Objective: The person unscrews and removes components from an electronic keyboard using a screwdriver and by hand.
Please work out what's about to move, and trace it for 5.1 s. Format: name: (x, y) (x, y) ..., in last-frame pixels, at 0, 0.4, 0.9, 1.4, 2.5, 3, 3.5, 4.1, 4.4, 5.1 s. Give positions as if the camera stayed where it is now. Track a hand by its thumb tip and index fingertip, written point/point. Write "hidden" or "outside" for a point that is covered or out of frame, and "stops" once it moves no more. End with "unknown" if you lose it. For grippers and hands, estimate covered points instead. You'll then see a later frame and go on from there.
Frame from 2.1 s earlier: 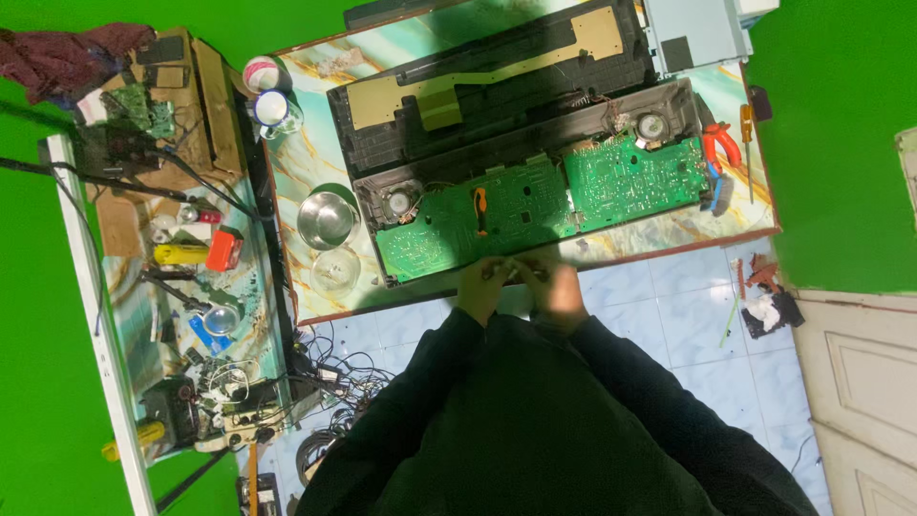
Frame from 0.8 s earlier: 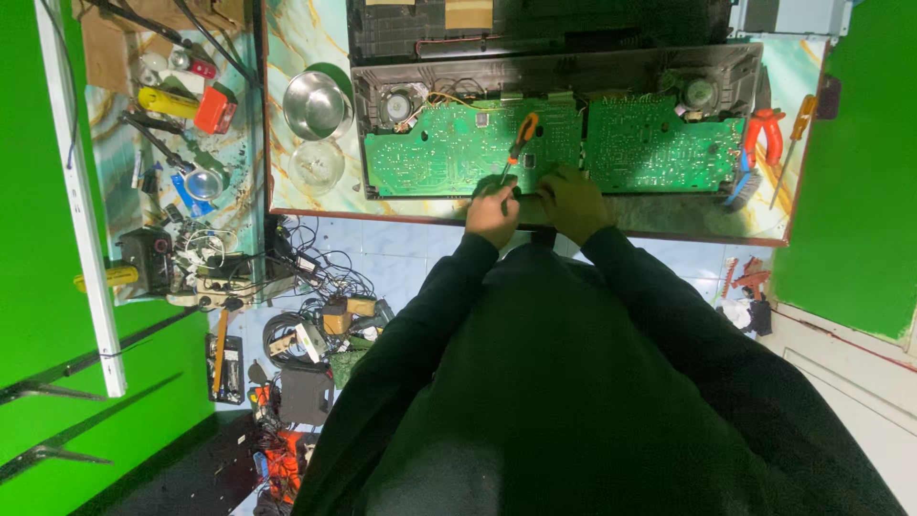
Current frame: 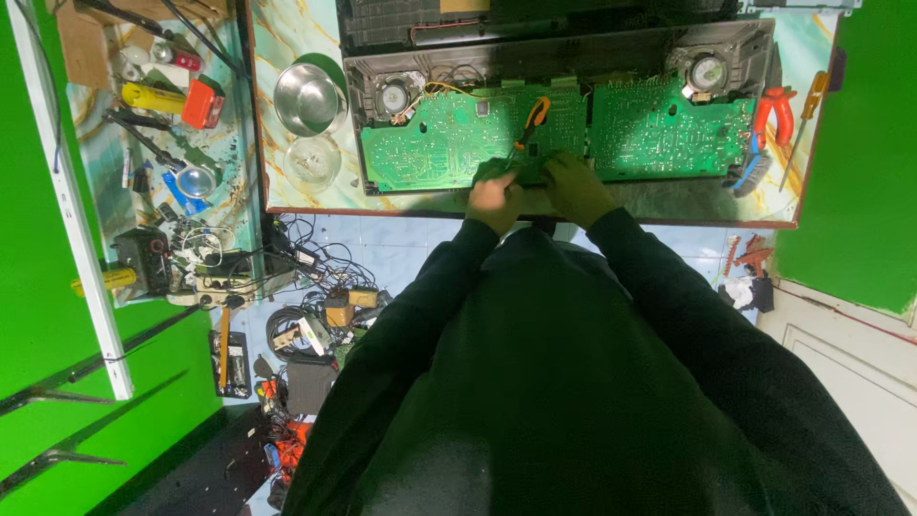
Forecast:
orange and black screwdriver: (524, 136) (525, 134) (523, 133) (533, 122) (621, 195) (618, 198) (619, 199) (590, 186) (583, 193) (548, 222)
left hand: (517, 187)/(517, 173) (515, 185)/(515, 173) (513, 186)/(516, 170) (506, 169)/(504, 148) (518, 181)/(515, 167) (519, 176)/(515, 167) (517, 178)/(516, 168) (510, 180)/(515, 164) (543, 196)/(550, 171) (546, 226)/(560, 200)
right hand: (547, 180)/(544, 171) (546, 185)/(545, 173) (541, 186)/(547, 176) (538, 187)/(546, 158) (540, 180)/(541, 175) (536, 181)/(540, 174) (534, 182)/(540, 174) (530, 178)/(537, 173) (529, 182)/(530, 172) (558, 203)/(559, 173)

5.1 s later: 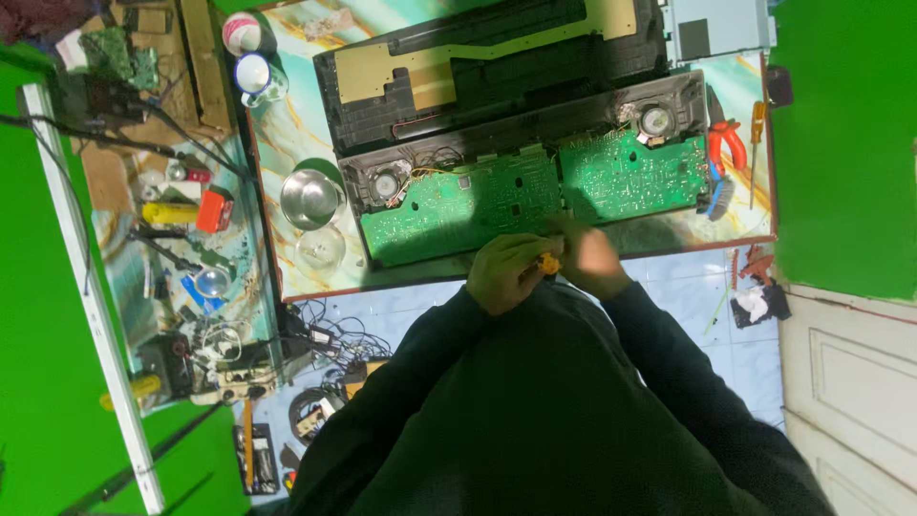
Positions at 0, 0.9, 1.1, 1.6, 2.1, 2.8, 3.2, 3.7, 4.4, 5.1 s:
left hand: (547, 268)/(554, 244) (537, 275)/(544, 242) (527, 273)/(530, 258) (537, 293)/(539, 274) (532, 284)/(534, 263) (529, 278)/(531, 247) (527, 278)/(537, 247) (529, 276)/(538, 260) (532, 269)/(531, 264) (524, 262)/(530, 258)
right hand: (553, 245)/(548, 219) (543, 296)/(548, 268) (548, 296)/(537, 283) (545, 305)/(536, 285) (543, 300)/(531, 281) (536, 287)/(533, 273) (544, 287)/(534, 270) (552, 291)/(529, 282) (543, 281)/(526, 264) (555, 270)/(534, 255)

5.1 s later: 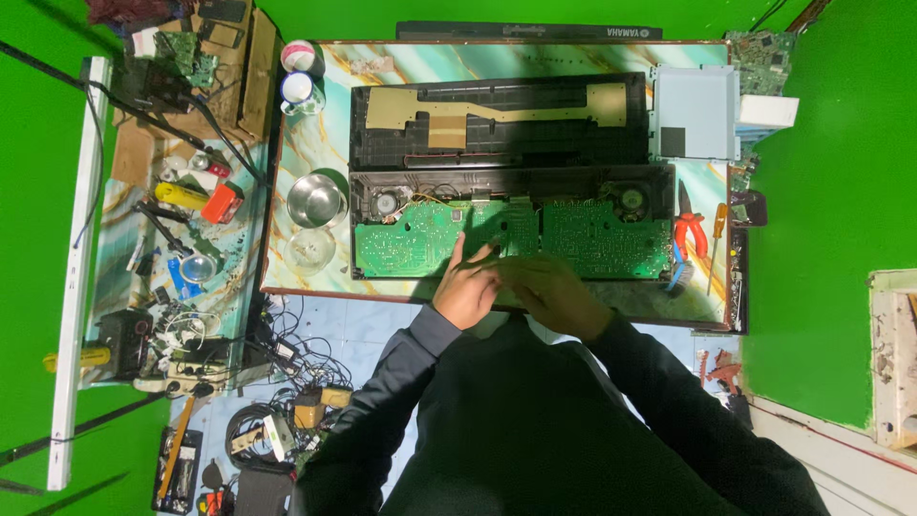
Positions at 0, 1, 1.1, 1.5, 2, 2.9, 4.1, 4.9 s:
orange and black screwdriver: hidden hidden hidden (509, 285) hidden hidden (473, 267) (345, 316)
left hand: (490, 285)/(496, 284) (499, 291)/(506, 289) (502, 291)/(508, 283) (506, 286)/(505, 280) (497, 284)/(506, 264) (499, 278)/(501, 270) (481, 282)/(485, 270) (358, 321)/(354, 325)
right hand: (510, 286)/(494, 268) (507, 305)/(498, 284) (514, 299)/(500, 275) (507, 296)/(501, 269) (504, 285)/(490, 271) (508, 278)/(493, 269) (547, 270)/(541, 275) (393, 307)/(396, 309)

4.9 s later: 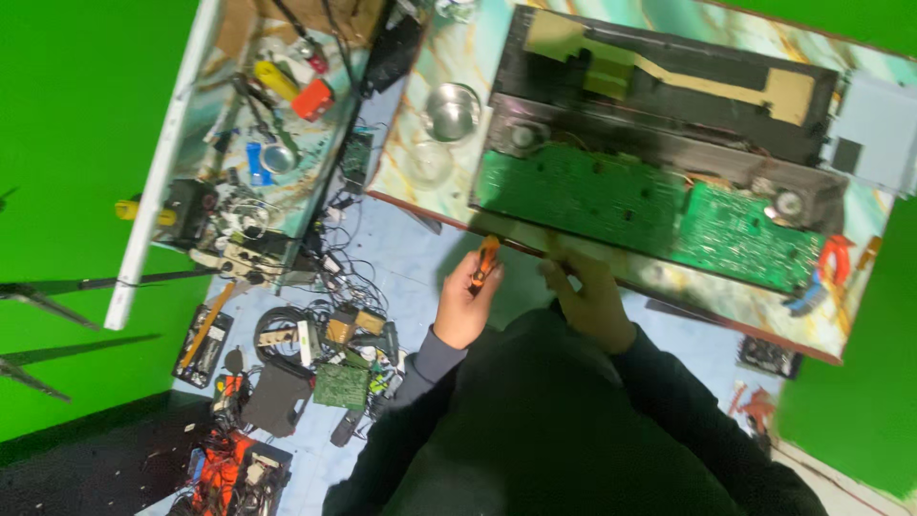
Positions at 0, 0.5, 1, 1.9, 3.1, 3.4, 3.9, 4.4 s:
orange and black screwdriver: (484, 264) (373, 253) (358, 213) (418, 155) (424, 163) (421, 162) (418, 160) (410, 141)
left hand: (497, 272)/(491, 276) (385, 260)/(385, 259) (366, 217)/(373, 212) (407, 158)/(411, 162) (418, 162)/(436, 149) (414, 158)/(434, 148) (412, 158)/(429, 151) (399, 166)/(416, 133)
right hand: (548, 267)/(544, 270) (426, 249)/(431, 243) (406, 193)/(413, 183) (426, 155)/(441, 155) (411, 153)/(425, 143) (413, 161)/(425, 160) (409, 153)/(421, 141) (415, 151)/(426, 136)

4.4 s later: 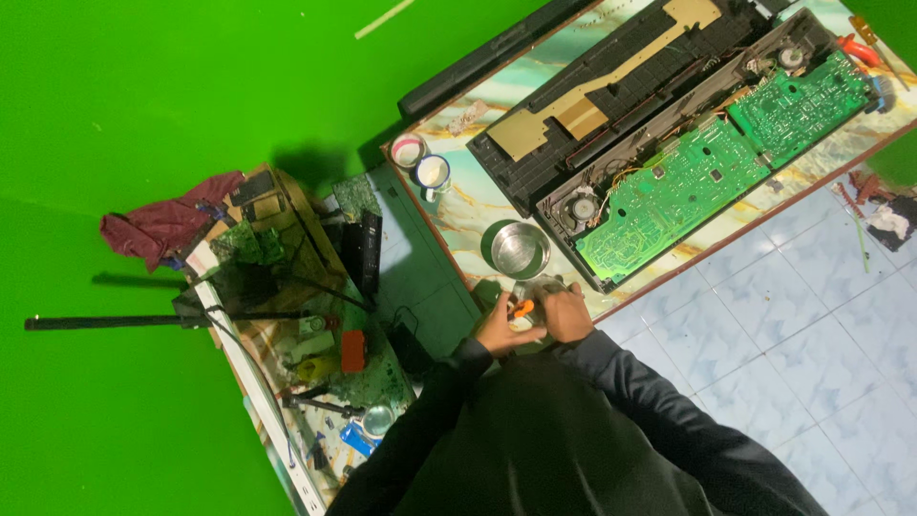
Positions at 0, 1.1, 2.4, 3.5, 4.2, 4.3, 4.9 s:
orange and black screwdriver: (521, 308) (651, 336) (858, 284) outside outside outside outside
left hand: (537, 333)/(517, 300) (663, 328)/(658, 327) (715, 244)/(711, 253) (726, 181)/(741, 183) (750, 170)/(762, 164) (750, 178)/(756, 172) (751, 181)/(749, 175)
right hand: (540, 309)/(535, 292) (685, 332)/(694, 331) (810, 272)/(813, 268) (830, 172)/(816, 161) (840, 139)/(827, 132) (832, 142)/(819, 136) (833, 142)/(823, 137)

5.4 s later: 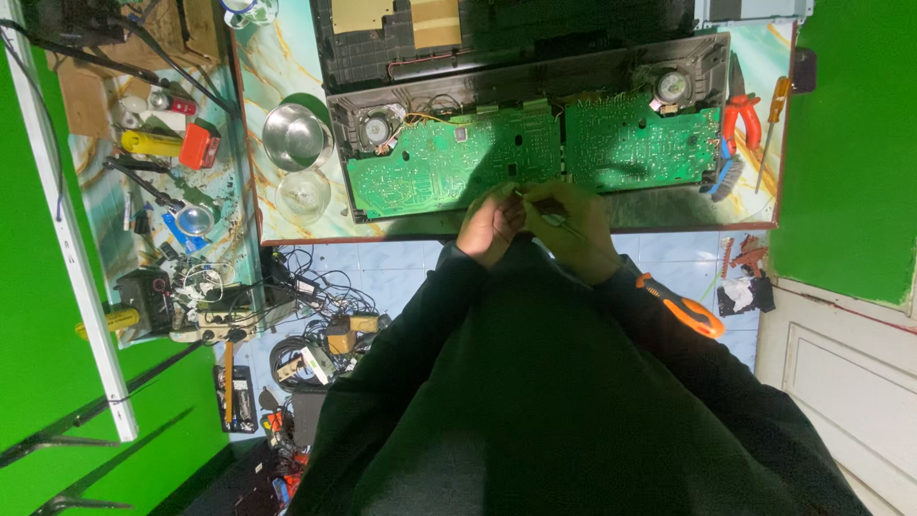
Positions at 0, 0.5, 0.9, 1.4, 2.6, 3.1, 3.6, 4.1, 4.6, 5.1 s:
orange and black screwdriver: (643, 281) (646, 285) (643, 286) (638, 285) (622, 270) (567, 228) (538, 217) (533, 208) (526, 211) (522, 210)
small metal screw: (519, 192) (523, 185) (523, 187) (522, 186) (511, 174) hidden hidden hidden hidden hidden
left hand: (502, 191)/(514, 187) (509, 184)/(530, 183) (508, 182)/(530, 182) (509, 182)/(531, 183) (467, 179)/(461, 172) (459, 166)/(459, 146) stops
right hand: (528, 212)/(529, 198) (532, 204)/(533, 192) (532, 204)/(534, 193) (530, 202)/(534, 192) (517, 192)/(521, 182) (496, 158)/(501, 157) (477, 152)/(485, 148) (475, 150)/(482, 142) (472, 155)/(479, 147) (470, 157)/(477, 150)

